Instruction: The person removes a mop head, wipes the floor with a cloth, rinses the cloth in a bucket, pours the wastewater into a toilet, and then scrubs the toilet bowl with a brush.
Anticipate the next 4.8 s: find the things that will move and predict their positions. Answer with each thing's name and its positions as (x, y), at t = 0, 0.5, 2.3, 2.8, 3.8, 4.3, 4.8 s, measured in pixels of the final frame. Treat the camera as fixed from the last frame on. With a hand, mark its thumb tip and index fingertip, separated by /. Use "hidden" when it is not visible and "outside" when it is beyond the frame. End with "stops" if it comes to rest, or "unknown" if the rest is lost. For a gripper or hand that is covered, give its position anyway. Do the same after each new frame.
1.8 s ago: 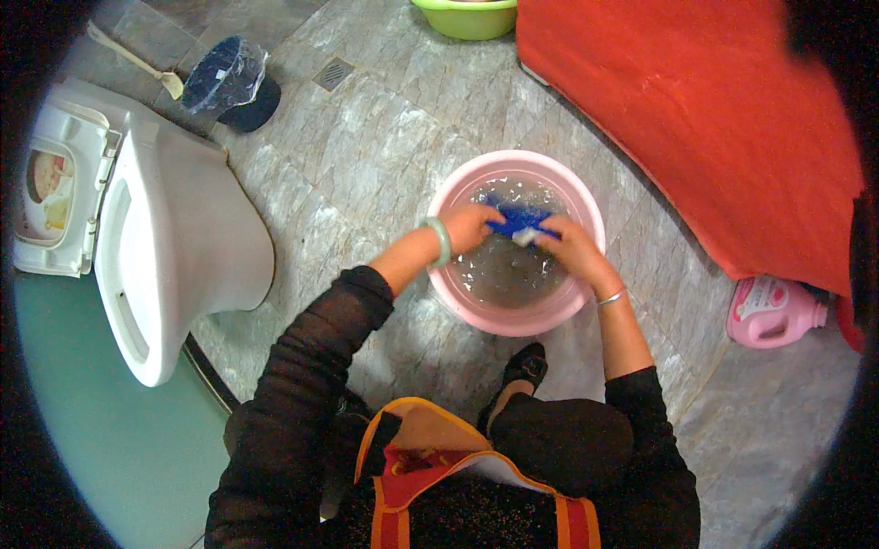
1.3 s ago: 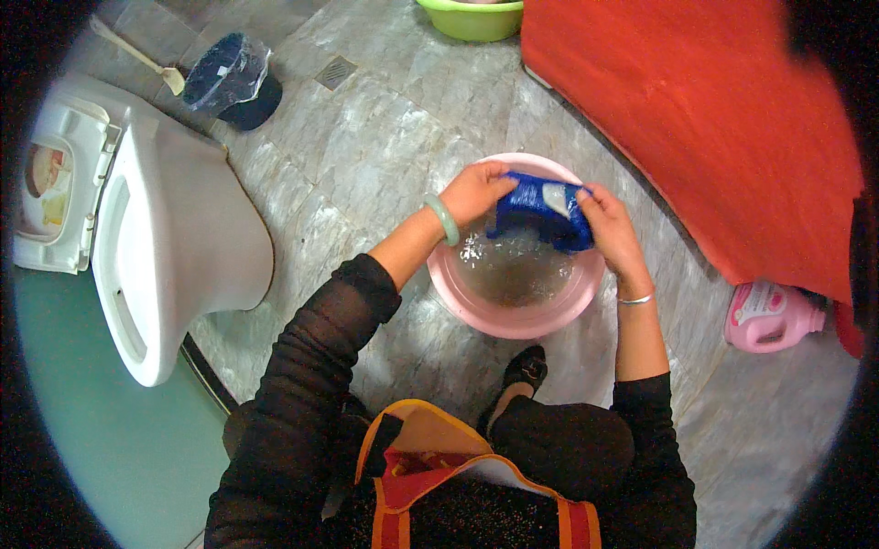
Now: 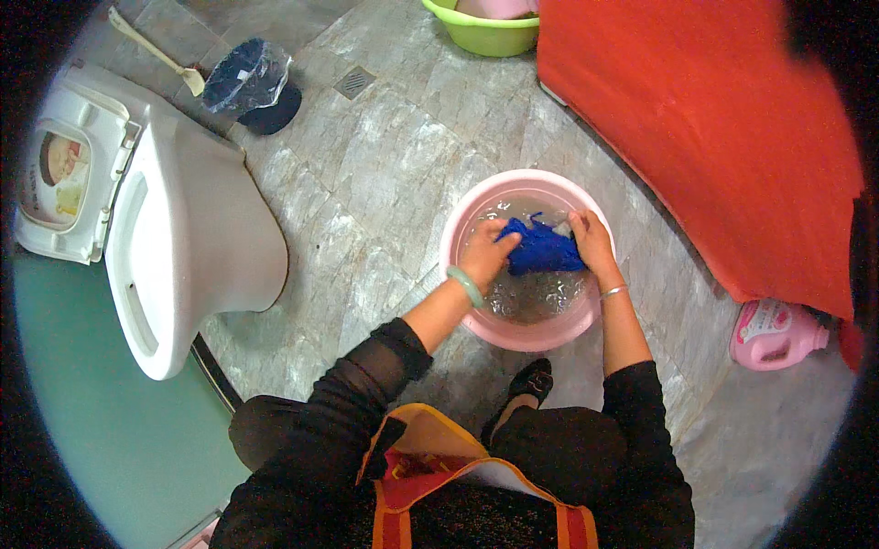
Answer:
blue cloth: (541, 250) (559, 253) (540, 266) (546, 253) (502, 296) (503, 291) (436, 235)
left hand: (516, 234)/(511, 225) (540, 215)/(556, 225) (544, 237)/(542, 262) (526, 276)/(542, 252) (505, 290)/(507, 285) (528, 294)/(518, 299) (454, 260)/(453, 263)
right hand: (566, 218)/(572, 215) (573, 219)/(569, 224) (537, 246)/(537, 252) (554, 238)/(548, 259) (498, 273)/(505, 271) (509, 260)/(520, 265) (592, 250)/(598, 248)

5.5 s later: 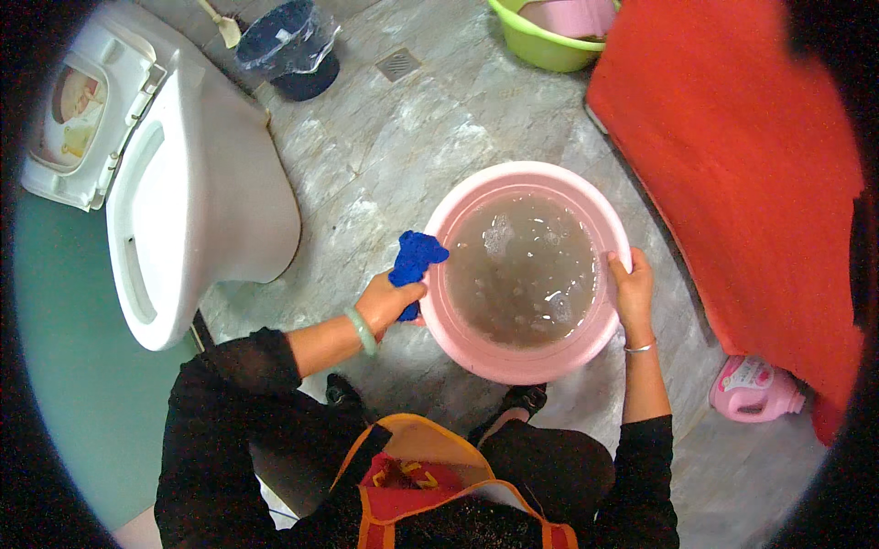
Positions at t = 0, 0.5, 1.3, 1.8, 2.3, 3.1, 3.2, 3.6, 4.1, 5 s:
blue cloth: (415, 262) (238, 385) (103, 349) (106, 361) (111, 372) (119, 397) (112, 393) (111, 385) (98, 360) (98, 365)
pink plastic basin: (525, 272) (370, 352) (124, 310) (115, 302) (140, 289) (152, 299) (143, 293) (133, 288) (117, 270) (111, 274)
left hand: (425, 288)/(423, 282) (252, 424)/(253, 416) (112, 369)/(112, 353) (114, 375)/(114, 363) (117, 377)/(119, 366) (123, 395)/(131, 381) (117, 386)/(123, 373) (115, 383)/(118, 372) (99, 358)/(108, 353) (99, 360)/(104, 352)
right hand: (613, 255)/(615, 256) (551, 277)/(563, 270) (151, 215)/(175, 222) (131, 195)/(147, 197) (134, 202)/(133, 198) (152, 153)/(141, 145) (155, 162)/(148, 156) (145, 162)/(153, 177) (152, 183)/(169, 181) (161, 253)/(171, 251)

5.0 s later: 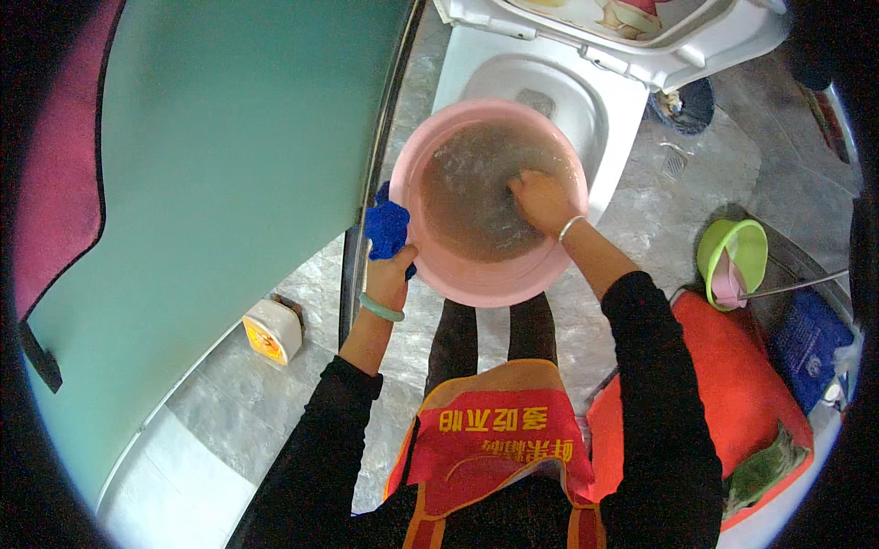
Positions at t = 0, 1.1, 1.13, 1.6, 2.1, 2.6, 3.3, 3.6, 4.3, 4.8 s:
blue cloth: (387, 228) (386, 233) (386, 233) (381, 230) (374, 235) (393, 217) (370, 197) (426, 232) (406, 85) (531, 49)
pink plastic basin: (489, 203) (489, 201) (490, 200) (488, 201) (484, 204) (494, 201) (495, 209) (541, 208) (484, 196) (492, 199)
left hand: (416, 244)/(404, 220) (417, 254)/(411, 229) (416, 254)/(410, 229) (414, 254)/(407, 227) (408, 262)/(403, 239) (424, 244)/(416, 221) (403, 224)/(402, 212) (448, 258)/(446, 245) (437, 123)/(440, 118) (546, 102)/(535, 99)
right hand: (517, 199)/(518, 194) (522, 132)/(505, 137) (523, 142)/(511, 146) (427, 197)/(416, 168) (502, 194)/(501, 191) (572, 201)/(580, 195) (588, 201)/(591, 199) (636, 205)/(643, 189) (544, 224)/(536, 231) (508, 247)/(503, 244)

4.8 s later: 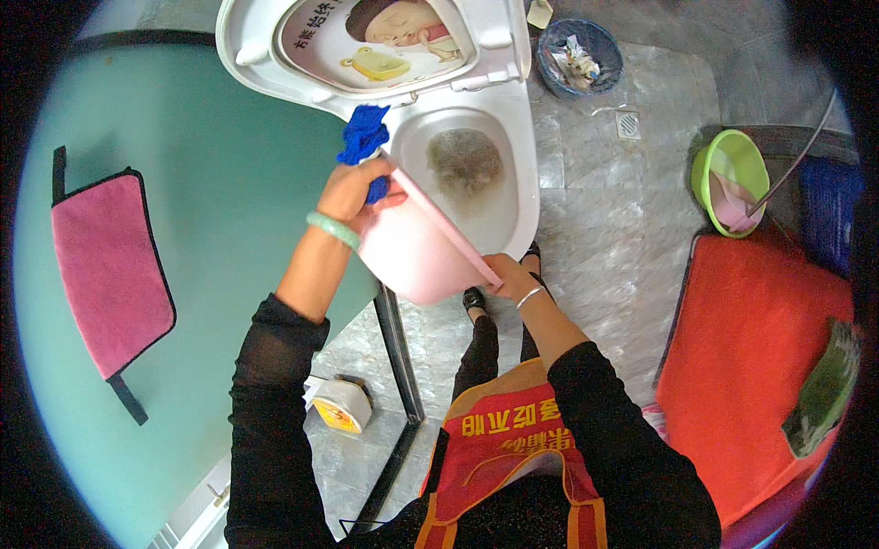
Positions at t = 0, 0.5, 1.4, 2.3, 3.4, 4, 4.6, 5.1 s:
blue cloth: (364, 136) (309, 290) (313, 413) (730, 480) hidden (774, 475) (587, 424) (734, 439)
pink plastic basin: (426, 236) (408, 276) (473, 425) (687, 510) hidden hidden hidden hidden
left hand: (387, 163)/(389, 162) (334, 319)/(334, 292) (361, 461)/(347, 440) (677, 536)/(706, 514) unknown
right hand: (481, 268)/(478, 268) (491, 256)/(493, 251) (662, 429)/(638, 407) (656, 541)/(665, 531) unknown

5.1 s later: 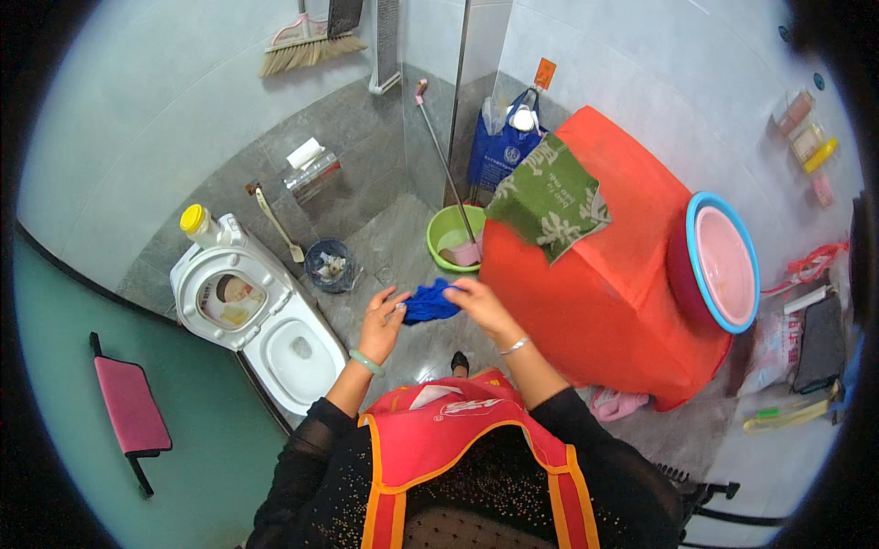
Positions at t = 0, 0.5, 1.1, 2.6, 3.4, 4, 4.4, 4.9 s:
blue cloth: (430, 303) (631, 207) (622, 222) (622, 222) (622, 222) (622, 222) hidden hidden
clear jar with yellow lid: (200, 226) (200, 226) (200, 226) (283, 119) (649, 153) (627, 154) hidden hidden
left hand: (407, 308)/(410, 295) (597, 221)/(600, 185) (353, 203)/(329, 175) (295, 155)/(279, 126) (637, 173)/(639, 144) (525, 160)/(512, 121) (264, 189)/(241, 176) (208, 254)/(203, 252)
right hand: (453, 291)/(453, 292) (651, 204)/(651, 202) (386, 180)/(378, 162) (281, 144)/(318, 102) (640, 162)/(670, 162) (540, 117)/(551, 99) (268, 169)/(264, 151) (215, 248)/(208, 243)

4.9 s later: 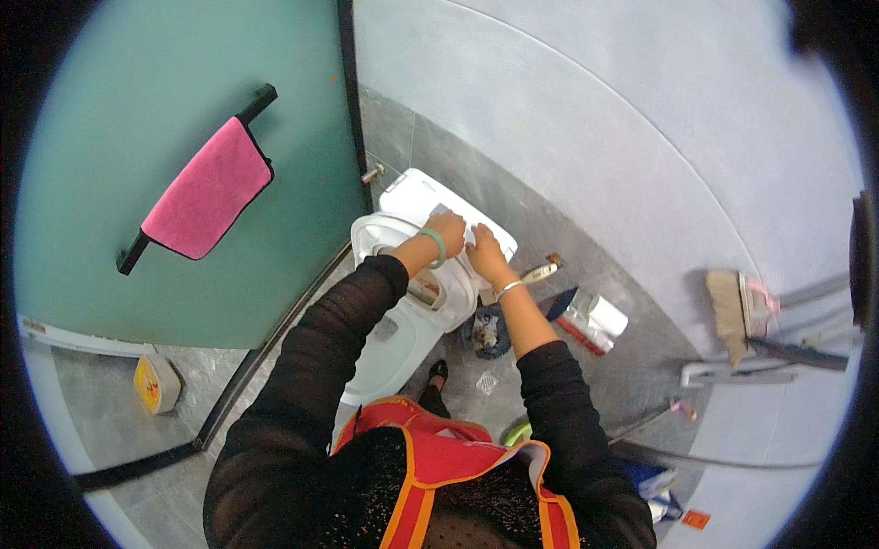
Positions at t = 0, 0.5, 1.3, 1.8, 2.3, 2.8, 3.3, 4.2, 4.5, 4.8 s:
cream toilet brush: (529, 279) (529, 279) (511, 284) (514, 286) (535, 330) (416, 411) (343, 408) (368, 350) (364, 383) (365, 356)
left hand: (456, 243)/(457, 228) (442, 248)/(441, 245) (517, 263)/(520, 256) (522, 286)/(524, 269) (517, 366)/(524, 337) (400, 413)/(421, 422) (343, 426)/(349, 430) (348, 364)/(349, 369) (312, 414)/(312, 409) (318, 386)/(314, 388)
right hand: (467, 248)/(470, 229) (460, 247)/(450, 232) (520, 290)/(519, 284) (521, 276)/(515, 276) (551, 329)/(550, 323) (396, 437)/(392, 423) (354, 420)/(352, 417) (368, 340)/(364, 347) (365, 376)/(351, 381) (360, 349)/(350, 354)

